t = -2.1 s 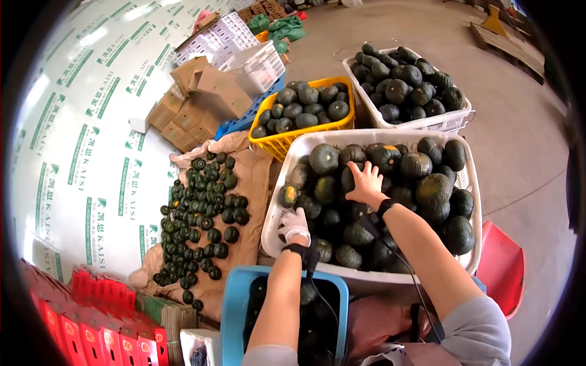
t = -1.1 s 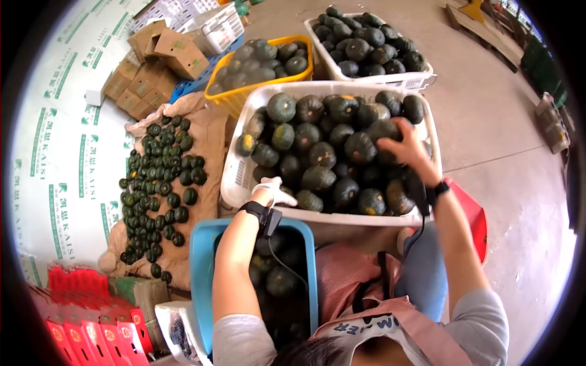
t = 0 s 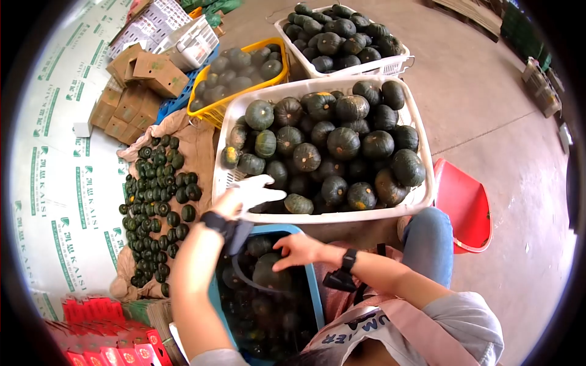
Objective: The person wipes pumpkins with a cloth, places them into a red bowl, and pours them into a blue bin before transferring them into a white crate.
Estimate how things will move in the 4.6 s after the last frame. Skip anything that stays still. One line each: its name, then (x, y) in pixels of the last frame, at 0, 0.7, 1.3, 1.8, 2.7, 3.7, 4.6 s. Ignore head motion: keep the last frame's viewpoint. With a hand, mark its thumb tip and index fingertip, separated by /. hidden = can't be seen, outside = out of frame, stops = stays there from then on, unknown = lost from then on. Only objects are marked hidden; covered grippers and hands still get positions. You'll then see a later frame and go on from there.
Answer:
ribbed green pumpkin: (298, 205) (250, 256) hidden hidden hidden hidden hidden
dark green pumpkin: (342, 143) (324, 151) hidden hidden hidden hidden hidden
dark green pumpkin: (334, 189) (334, 189) (329, 166) (283, 214) hidden hidden hidden
grey-green pumpkin: hidden (258, 199) (258, 199) (258, 199) (221, 179) (222, 298) hidden
large dark green pumpkin: (407, 167) (407, 167) (407, 167) (407, 167) (402, 175) (278, 248) hidden
left hand: (282, 196)/(272, 179) (251, 267)/(254, 245) (241, 144)/(224, 138) (225, 241)/(232, 225) (214, 173)/(204, 167) (224, 296)/(215, 301) (273, 202)/(266, 185)
right hand: (277, 267)/(279, 249) (319, 162)/(334, 136) (333, 193)/(320, 183) (287, 233)/(282, 200) (398, 175)/(400, 154) (296, 261)/(284, 231) (371, 193)/(380, 164)

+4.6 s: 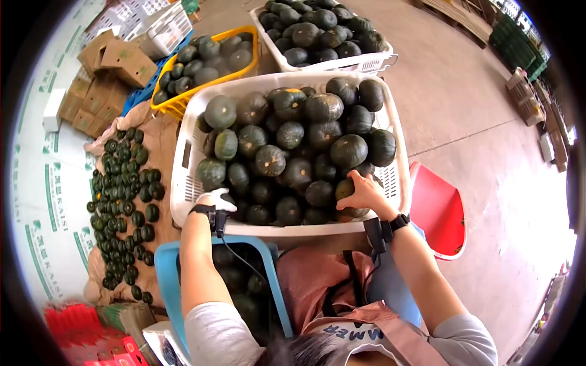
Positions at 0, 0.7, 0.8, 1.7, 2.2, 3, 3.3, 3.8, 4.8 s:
brownish green pumpkin: (350, 195) (226, 271) (226, 271) (227, 268) (213, 291) (213, 291) (213, 291) hidden hidden
grey-green pumpkin: (223, 203) (211, 304) (204, 307) hidden hidden hidden hidden hidden hidden
dark green pumpkin: (320, 193) (320, 193) (317, 191) (292, 221) hidden hidden hidden hidden hidden
dark green pumpkin: hidden hidden hidden hidden (322, 180) (250, 270) (242, 280) hidden hidden
mottled green pumpkin: (211, 173) (211, 173) (211, 173) (211, 173) (211, 173) (200, 264) hidden hidden hidden
dark green pumpkin: (296, 173) (296, 173) (296, 173) (296, 173) (296, 173) (296, 173) (297, 172) (270, 191) hidden
light green pumpkin: (226, 145) (226, 145) (226, 145) (226, 145) (226, 145) (226, 145) (226, 145) (219, 161) hidden
large dark green pumpkin: hidden hidden hidden hidden (380, 147) (380, 147) (380, 147) (380, 147) (367, 141)
ribbed dark pumpkin: (269, 160) (269, 160) (269, 160) (269, 160) (269, 160) (269, 160) (269, 160) (269, 160) (261, 174)
left hand: (234, 209)/(227, 189) (209, 308)/(210, 287) (199, 296)/(195, 278) (210, 254)/(219, 253) (195, 229)/(198, 216) (206, 277)/(205, 245) (198, 231)/(196, 207) (212, 150)/(203, 152) (282, 190)/(277, 182)
right hand: (340, 205)/(352, 172) (275, 231)/(275, 223) (301, 194)/(305, 180) (275, 246)/(281, 219) (316, 195)/(313, 165) (272, 279)/(249, 254) (263, 207)/(267, 173) (274, 205)/(278, 166) (370, 151)/(375, 127)

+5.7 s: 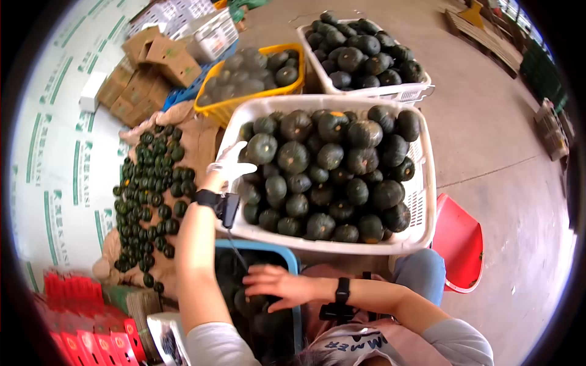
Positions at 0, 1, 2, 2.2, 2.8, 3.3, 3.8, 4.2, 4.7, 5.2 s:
pale grey-green pumpkin: (261, 148) (257, 278) hidden hidden hidden hidden hidden hidden hidden hidden
dark green pumpkin: (320, 226) (255, 242) hidden hidden hidden hidden hidden hidden hidden hidden
large dark green pumpkin: (363, 159) (363, 159) (308, 216) (267, 301) hidden hidden hidden hidden hidden hidden
ribbed grey-green pumpkin: (293, 156) (293, 156) (293, 156) (293, 156) (294, 153) (226, 261) hidden hidden hidden hidden
mottled green pumpkin: (330, 156) (330, 156) (330, 156) (330, 156) (329, 154) (255, 291) hidden hidden hidden hidden
orange-spotted green pumpkin: (333, 125) (333, 125) (333, 125) (333, 125) (333, 125) (333, 125) (326, 131) (244, 236) (264, 270) hidden
dark green pumpkin: hidden hidden (385, 156) (385, 156) (385, 156) (385, 156) (381, 155) (310, 189) hidden hidden
large dark green pumpkin: (387, 194) (387, 194) (387, 194) (387, 194) (387, 194) (387, 194) (385, 192) (382, 190) (379, 187) (371, 193)
small dark green pumpkin: hidden hidden (356, 190) (356, 190) (356, 190) (356, 190) (356, 190) (356, 190) (356, 190) (344, 197)
left hand: (252, 167)/(244, 139) (222, 337)/(215, 323) (248, 234)/(244, 212) (202, 272)/(196, 238) (312, 157)/(298, 136) (224, 275)/(223, 250) (337, 123)/(331, 116) (252, 243)/(233, 220) (291, 209)/(289, 181) (359, 186)/(353, 177)
right hand: (271, 305)/(249, 289) (253, 257)/(250, 228) (318, 235)/(303, 193) (286, 314)/(250, 296) (319, 163)/(322, 143) (275, 288)/(251, 262) (375, 162)/(387, 138) (319, 197)/(307, 167) (369, 197)/(371, 173) (373, 208)/(368, 179)

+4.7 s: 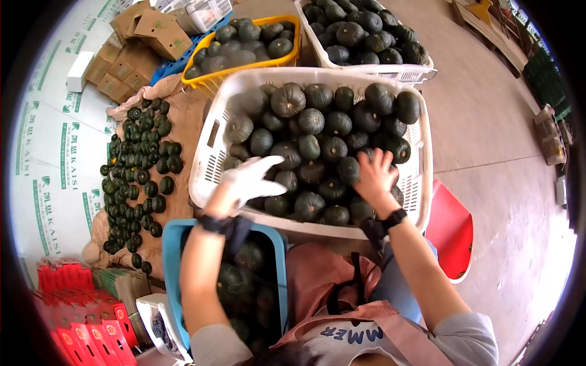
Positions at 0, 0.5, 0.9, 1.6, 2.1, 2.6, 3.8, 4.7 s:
large dark green pumpkin: (374, 169) (366, 175) (235, 290) hidden hidden hidden hidden hidden
small dark green pumpkin: (349, 170) (336, 177) hidden hidden hidden hidden hidden hidden
dark green pumpkin: (309, 206) (309, 206) (309, 206) (293, 201) hidden hidden hidden hidden
small dark green pumpkin: (336, 216) (336, 216) (336, 216) (323, 211) hidden hidden hidden hidden
orange-marked dark pumpkin: (361, 211) (361, 211) (361, 211) (361, 211) (361, 211) (361, 211) (359, 213) (319, 201)
dark green pumpkin: hidden hidden hidden hidden (306, 206) (306, 206) (306, 206) (187, 274)
left hand: (279, 189)/(278, 158) (353, 167)/(347, 156) (227, 256)/(214, 230) (301, 210)/(299, 186) (256, 205)/(250, 185) (286, 214)/(292, 207) (315, 206)/(311, 182) (166, 311)/(163, 294)
right hand: (363, 179)/(366, 154) (367, 191)/(363, 160) (263, 273)/(253, 231) (312, 206)/(305, 199) (335, 202)/(338, 180) (378, 198)/(379, 180) (349, 214)/(360, 193) (318, 209)/(311, 200)

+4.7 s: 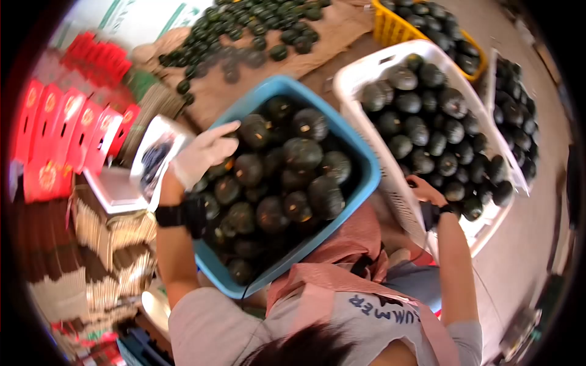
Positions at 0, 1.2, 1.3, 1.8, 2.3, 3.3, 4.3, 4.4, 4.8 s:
dark green pumpkin: hidden (416, 124) (414, 125) (322, 129) hidden hidden hidden hidden hidden
dark green pumpkin: hidden (444, 146) (446, 148) (372, 153) hidden hidden hidden hidden hidden
dark green pumpkin: hidden (455, 131) (456, 131) (388, 119) hidden hidden hidden hidden hidden
large ribbed dark pumpkin: (456, 103) (456, 103) (456, 103) (456, 103) (456, 103) (358, 120) hidden hidden hidden
dark green pumpkin: (503, 193) (503, 193) (503, 193) (503, 193) (503, 193) (496, 168) hidden hidden hidden
large dark green pumpkin: hidden hidden hidden hidden hidden hidden (466, 187) (465, 187) (454, 174)
dark green pumpkin: hidden hidden hidden hidden hidden hidden (498, 192) (496, 191) (485, 190)
left hand: (228, 144)/(236, 125) (430, 126)/(412, 117) (431, 126)/(409, 118) (325, 159)/(329, 123) (398, 136)/(399, 113) (359, 135)/(371, 99) (486, 178)/(470, 167) (483, 188)/(471, 168) (475, 187)/(475, 157)
right hand: (406, 188)/(403, 177) (438, 158)/(447, 134) (439, 157)/(448, 133) (375, 183)/(369, 123) (452, 135)/(465, 121) (490, 175)/(507, 170) (474, 203)/(487, 190) (475, 205)/(487, 190) (485, 204)/(496, 181)

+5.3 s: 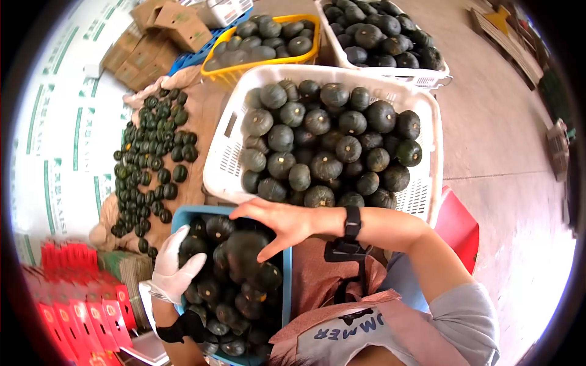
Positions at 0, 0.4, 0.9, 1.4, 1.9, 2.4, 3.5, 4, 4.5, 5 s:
large dark green pumpkin: (190, 251) (177, 264) (177, 264) hidden hidden hidden hidden hidden hidden hidden
grey-green pumpkin: (299, 177) (298, 172) (272, 183) (233, 224) hidden hidden hidden hidden hidden hidden
dark green pumpkin: (380, 116) (380, 113) (369, 137) (219, 288) (219, 288) (219, 288) (219, 288) (219, 288) (219, 288) hidden
ribbed green pumpkin: (326, 167) (326, 167) (326, 167) (326, 167) (319, 158) (245, 206) hidden hidden hidden hidden
grey-green pumpkin: hidden hidden hidden (281, 166) (281, 166) (281, 166) (281, 166) (278, 165) (283, 170) (179, 260)
dark green pumpkin: hidden hidden hidden hidden hidden hidden (374, 155) (374, 155) (386, 175) (242, 259)
dark green pumpkin: hidden hidden hidden hidden hidden hidden (369, 141) (372, 148) (376, 155) (211, 239)
left hand: (200, 257)/(185, 226) (309, 178)/(300, 157) (280, 179)/(276, 162) (191, 206)/(187, 174) (341, 172)/(324, 148) (248, 232)/(239, 188) (283, 155)/(275, 148) (299, 166)/(274, 155) (282, 165)/(271, 164) (186, 275)/(162, 244)
right hand: (261, 256)/(237, 215) (374, 128)/(378, 97) (369, 151)/(359, 120) (254, 264)/(229, 245) (359, 164)/(346, 135) (353, 157)/(341, 130) (328, 166)/(326, 144) (382, 165)/(360, 151) (389, 185)/(377, 171) (279, 267)/(242, 243)

